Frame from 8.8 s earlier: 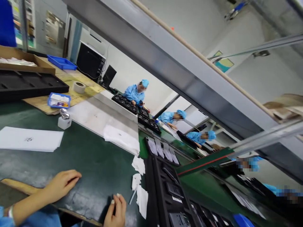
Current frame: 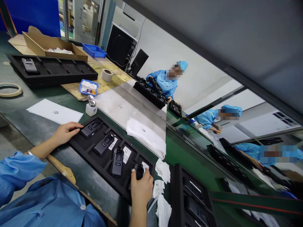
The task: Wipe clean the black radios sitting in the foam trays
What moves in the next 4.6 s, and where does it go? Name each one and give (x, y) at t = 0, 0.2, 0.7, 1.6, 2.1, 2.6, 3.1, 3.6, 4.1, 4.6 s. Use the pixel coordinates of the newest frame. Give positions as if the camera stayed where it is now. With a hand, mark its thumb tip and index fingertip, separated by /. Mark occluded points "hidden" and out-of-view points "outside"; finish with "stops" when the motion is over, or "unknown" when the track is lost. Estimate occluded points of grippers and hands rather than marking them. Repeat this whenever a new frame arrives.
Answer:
black radio: (138, 173) (141, 175) (141, 176) (141, 175) (134, 168) (130, 165) (131, 168) (130, 167) (134, 168) (131, 179)
black radio: (117, 162) (117, 162) (118, 170) (128, 161) (128, 158) (125, 161) (127, 163) (125, 164) (128, 164) (126, 172)
left hand: (80, 129)/(83, 127) (79, 128)/(82, 125) (128, 165)/(127, 144) (125, 169)/(132, 151) (130, 159)/(130, 150) (124, 158)/(130, 153) (122, 161)/(130, 154) (121, 159)/(129, 153) (120, 165)/(130, 155) (114, 176)/(130, 160)
right hand: (134, 169)/(145, 167) (137, 171)/(148, 169) (137, 172)/(147, 171) (137, 173)/(147, 170) (135, 165)/(138, 161) (134, 167)/(136, 161) (133, 170)/(135, 163) (134, 169)/(135, 162) (133, 176)/(138, 169) (132, 182)/(137, 172)

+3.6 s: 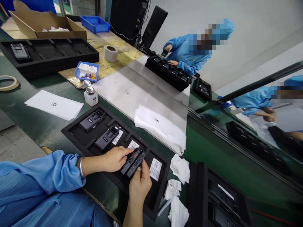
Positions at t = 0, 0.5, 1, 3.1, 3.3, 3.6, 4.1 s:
black radio: (136, 165) (140, 170) (136, 183) hidden (143, 170) (139, 175) (134, 178)
black radio: (130, 161) (131, 163) (128, 173) hidden hidden (124, 155) (123, 163)
left hand: (125, 156)/(135, 149) (121, 166)/(132, 155) (114, 178)/(132, 163) unknown
right hand: (140, 168)/(142, 159) (137, 179)/(144, 171) (136, 186)/(142, 175) unknown

